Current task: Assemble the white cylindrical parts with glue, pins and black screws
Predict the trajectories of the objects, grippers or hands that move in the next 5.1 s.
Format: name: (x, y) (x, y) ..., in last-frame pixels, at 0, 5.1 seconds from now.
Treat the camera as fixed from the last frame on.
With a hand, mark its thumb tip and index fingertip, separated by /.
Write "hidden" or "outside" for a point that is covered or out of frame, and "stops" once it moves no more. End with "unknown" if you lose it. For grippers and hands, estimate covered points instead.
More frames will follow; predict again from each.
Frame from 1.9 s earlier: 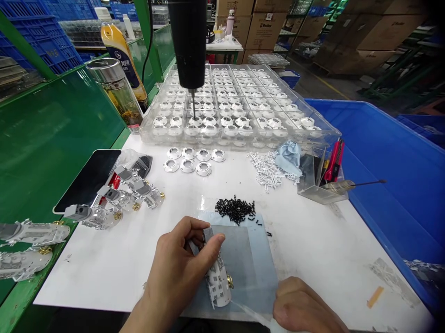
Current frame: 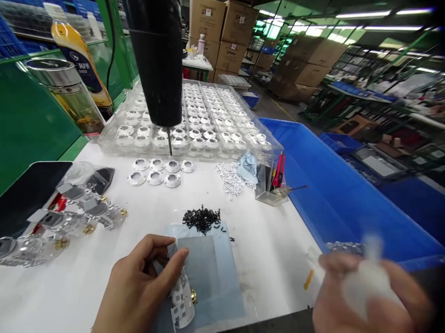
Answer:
thin metal pick tool: (295, 189) (294, 232)

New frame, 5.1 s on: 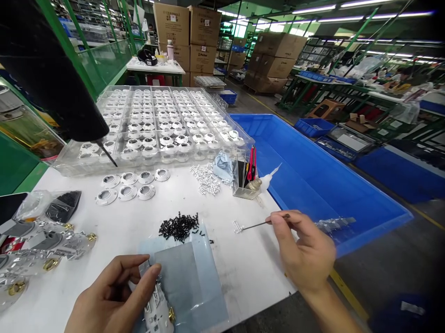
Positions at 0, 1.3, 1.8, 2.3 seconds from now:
thin metal pick tool: (263, 223) (275, 175) hidden hidden
right hand: (274, 216)/(272, 220) (286, 169)/(285, 171) (251, 212)/(255, 208) (229, 257)/(230, 253)

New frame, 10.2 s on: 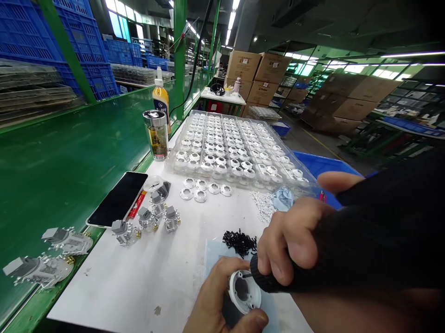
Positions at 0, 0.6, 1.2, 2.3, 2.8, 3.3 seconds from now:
white cylindrical part with gold fitting: (243, 292) (244, 292) (237, 284) (220, 284) (240, 289) (238, 294)
black electric screwdriver: (355, 245) (368, 252) (434, 252) hidden (419, 293) (379, 265)
left hand: (264, 317)/(251, 273) (269, 314)/(257, 272) (254, 305)/(237, 258) (269, 316)/(242, 284) (259, 312)/(245, 269) (259, 313)/(237, 276)

